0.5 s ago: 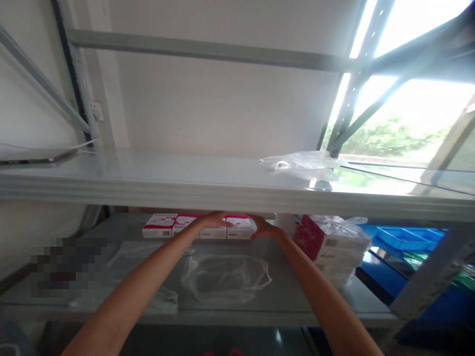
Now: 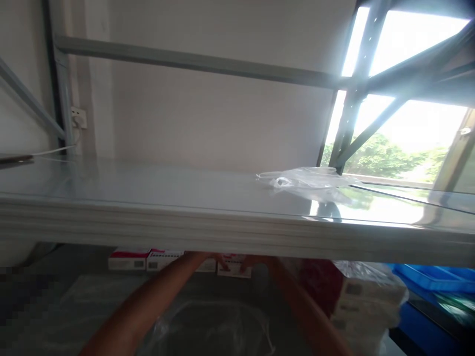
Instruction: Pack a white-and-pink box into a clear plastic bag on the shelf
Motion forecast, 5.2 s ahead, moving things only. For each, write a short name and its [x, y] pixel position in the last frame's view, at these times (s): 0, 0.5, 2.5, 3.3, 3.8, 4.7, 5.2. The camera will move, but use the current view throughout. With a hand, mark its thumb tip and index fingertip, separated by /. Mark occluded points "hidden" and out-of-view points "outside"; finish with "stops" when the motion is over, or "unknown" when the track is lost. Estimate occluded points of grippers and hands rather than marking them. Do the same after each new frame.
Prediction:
white-and-pink box: [239, 282] [260, 320] outside outside outside [189, 354] outside
clear plastic bag: [215, 329] [215, 329] [200, 333] [200, 339] outside [200, 343] outside

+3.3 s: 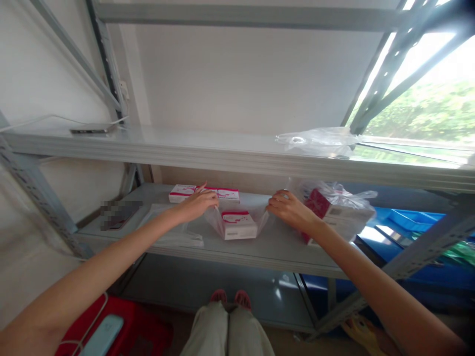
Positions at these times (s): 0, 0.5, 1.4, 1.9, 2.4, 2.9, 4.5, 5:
white-and-pink box: [239, 225] [239, 225] [232, 231] [232, 233] [242, 238] stops
clear plastic bag: [239, 223] [239, 231] [237, 229] [234, 233] [234, 228] [236, 222] [236, 225] [237, 228]
left hand: [212, 203]/[216, 212] [219, 265]/[228, 262] [233, 250]/[236, 249] [236, 258]/[238, 259] [208, 215]/[208, 221] [211, 196]/[218, 198] [226, 247]/[225, 236] [225, 239]/[214, 219]
right hand: [274, 209]/[269, 212] [270, 248]/[266, 238] [241, 243]/[226, 215] [240, 240]/[227, 214] [252, 229]/[251, 219] [264, 206]/[257, 210] [249, 244]/[250, 242] [266, 236]/[265, 228]

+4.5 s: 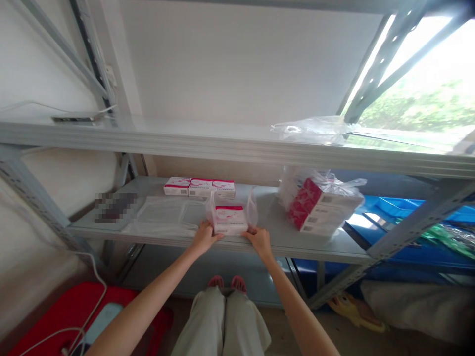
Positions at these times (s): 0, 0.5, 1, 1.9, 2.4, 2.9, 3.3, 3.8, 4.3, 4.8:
clear plastic bag: [232, 215] [232, 217] [231, 218] [231, 222] [230, 221] [231, 224] stops
left hand: [222, 237]/[221, 226] [220, 228]/[210, 210] [222, 192]/[223, 200] [238, 198]/[241, 203] [232, 201]/[235, 201] [238, 207]/[238, 194] [231, 210]/[232, 213] [233, 212]/[233, 212] [232, 208]/[236, 210] [231, 210]/[232, 210]
right hand: [244, 233]/[245, 231] [260, 224]/[259, 217] [246, 192]/[243, 200] [224, 201]/[222, 199] [233, 195]/[224, 199] [237, 198]/[234, 209] [235, 205]/[240, 216] [235, 209]/[234, 209] [241, 207]/[236, 205] [243, 208]/[239, 210]

